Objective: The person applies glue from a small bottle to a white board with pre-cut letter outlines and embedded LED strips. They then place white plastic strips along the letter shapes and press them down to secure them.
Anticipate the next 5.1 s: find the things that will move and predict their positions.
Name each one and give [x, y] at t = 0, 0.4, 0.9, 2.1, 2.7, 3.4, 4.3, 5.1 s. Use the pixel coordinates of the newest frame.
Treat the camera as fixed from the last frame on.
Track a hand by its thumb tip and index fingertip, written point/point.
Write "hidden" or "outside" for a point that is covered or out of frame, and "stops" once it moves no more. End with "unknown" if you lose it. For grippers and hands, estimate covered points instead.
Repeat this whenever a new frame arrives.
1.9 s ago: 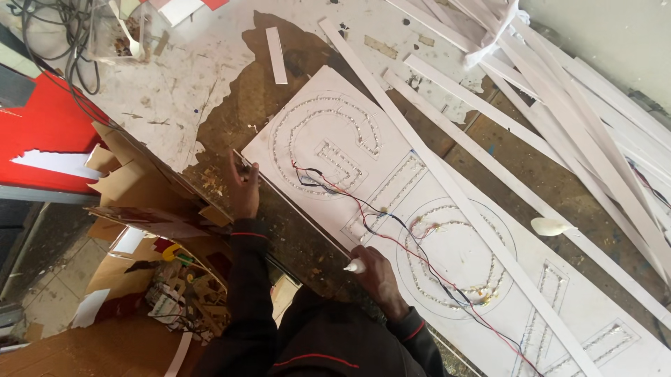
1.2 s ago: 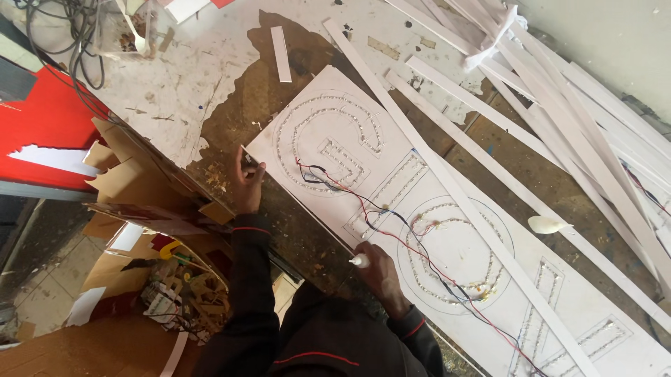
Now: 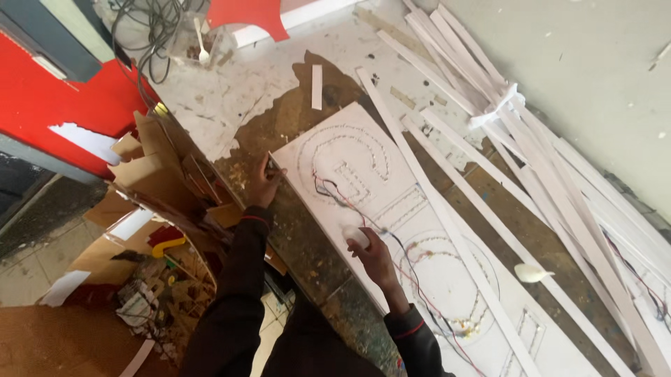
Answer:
small white glue bottle: [355, 237] [324, 159] [292, 148] [285, 145] [283, 146] [284, 147] [303, 158] [318, 170]
long white plastic strip: [340, 257] [332, 240] [317, 219] [318, 214] [317, 213] [317, 215] [320, 218] [324, 232]
right hand: [350, 237]/[358, 229] [315, 148]/[319, 151] [288, 136]/[297, 141] [281, 137]/[288, 127] [276, 138]/[284, 131] [279, 136]/[287, 133] [293, 151]/[303, 151] [308, 170]/[321, 165]

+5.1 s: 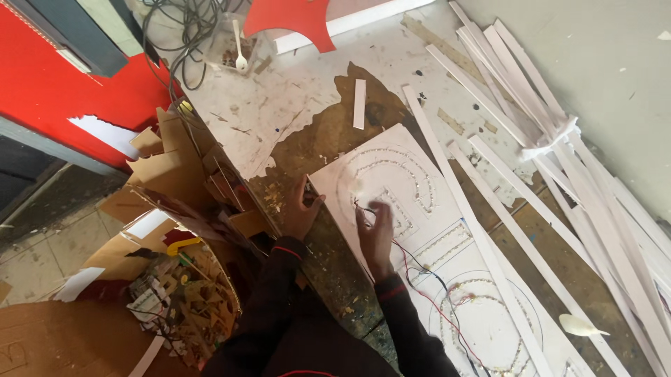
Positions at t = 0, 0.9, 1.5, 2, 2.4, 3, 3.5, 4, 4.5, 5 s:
small white glue bottle: [363, 202] [356, 186] stops
right hand: [357, 208]/[372, 202] [347, 243]/[353, 244] [348, 243]/[354, 245] [348, 244]/[354, 245] [349, 242]/[353, 243] [337, 232]/[343, 227] [333, 233]/[330, 219] [336, 233]/[328, 213] [339, 230]/[329, 206] [338, 228]/[328, 205]

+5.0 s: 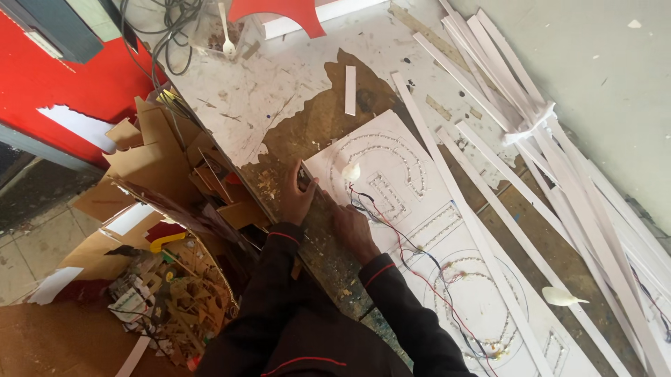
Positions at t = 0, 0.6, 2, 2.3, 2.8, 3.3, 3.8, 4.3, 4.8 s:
small white glue bottle: [351, 172] [351, 172] [351, 172] [351, 172] [351, 172] [351, 172] [351, 172] [356, 170] [360, 201]
left hand: [317, 176]/[299, 156] [317, 178]/[301, 159] [319, 179]/[304, 157] [319, 179]/[303, 158] [321, 184]/[301, 170] [336, 207]/[333, 213] stops
right hand: [336, 213]/[325, 191] [335, 211]/[326, 192] [344, 230]/[336, 209] [343, 229]/[336, 208] [347, 229]/[338, 209] [345, 229]/[341, 218] [346, 231]/[343, 210] [348, 180]/[355, 167] [354, 199]/[361, 195]

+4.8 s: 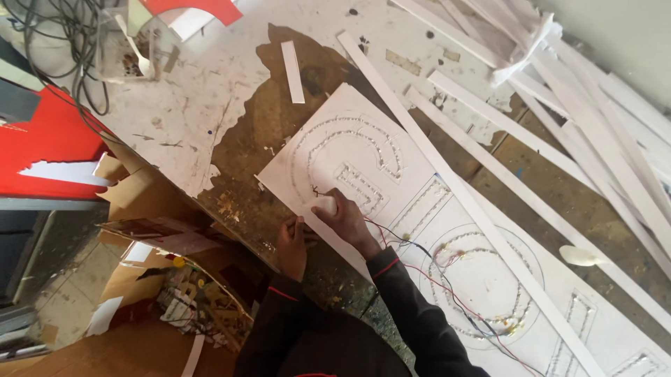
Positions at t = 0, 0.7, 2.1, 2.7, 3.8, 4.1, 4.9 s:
small white glue bottle: [325, 204] [314, 197] [334, 213] [353, 227] [386, 208] stops
right hand: [312, 209]/[323, 198] [304, 194]/[316, 192] [324, 216]/[334, 213] [344, 231]/[355, 226] [334, 262]/[344, 254] [338, 257]/[346, 258] [337, 256]/[345, 261]

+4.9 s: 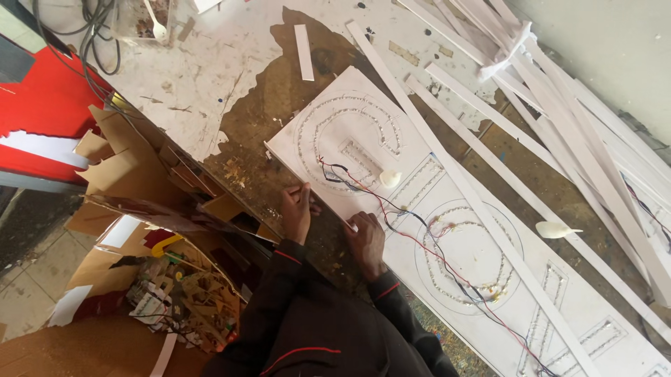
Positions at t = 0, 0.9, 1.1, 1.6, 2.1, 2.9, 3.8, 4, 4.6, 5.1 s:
left hand: [307, 184]/[301, 188] [333, 203]/[330, 208] [334, 200]/[330, 206] [333, 204]/[331, 208] [335, 201]/[331, 206] [336, 208]/[335, 211] [350, 219]/[345, 224] stops
right hand: [342, 221]/[349, 227] [342, 222]/[350, 227] [343, 222]/[350, 226] [337, 215]/[341, 217] [335, 212]/[341, 216] [365, 245]/[369, 247] [367, 245]/[373, 248] [371, 246]/[374, 248] [374, 251]/[379, 255] [375, 250]/[380, 253]

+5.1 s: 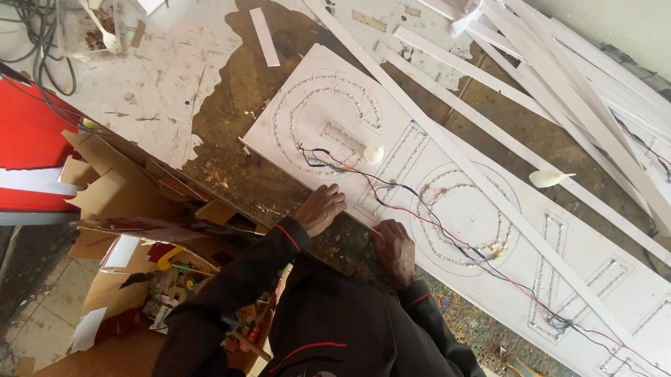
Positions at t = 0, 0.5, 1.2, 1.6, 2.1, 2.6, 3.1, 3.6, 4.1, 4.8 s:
small white glue bottle: [373, 154] [373, 154] [373, 154] [373, 154] [382, 158] [359, 190] [353, 187] [360, 194] [377, 200] [383, 211]
long white plastic strip: [341, 209] [341, 212] [349, 219] stops
left hand: [344, 206]/[339, 210] [345, 207]/[342, 208] [360, 217]/[348, 221] [357, 214]/[348, 217] stops
right hand: [368, 231]/[374, 233] [364, 227]/[372, 232] [366, 229]/[372, 233] [365, 220]/[370, 225] [380, 157]/[384, 152] [355, 193]/[361, 185] [349, 186]/[357, 185] [360, 195]/[365, 192] [374, 198]/[384, 198] [380, 209]/[390, 208]

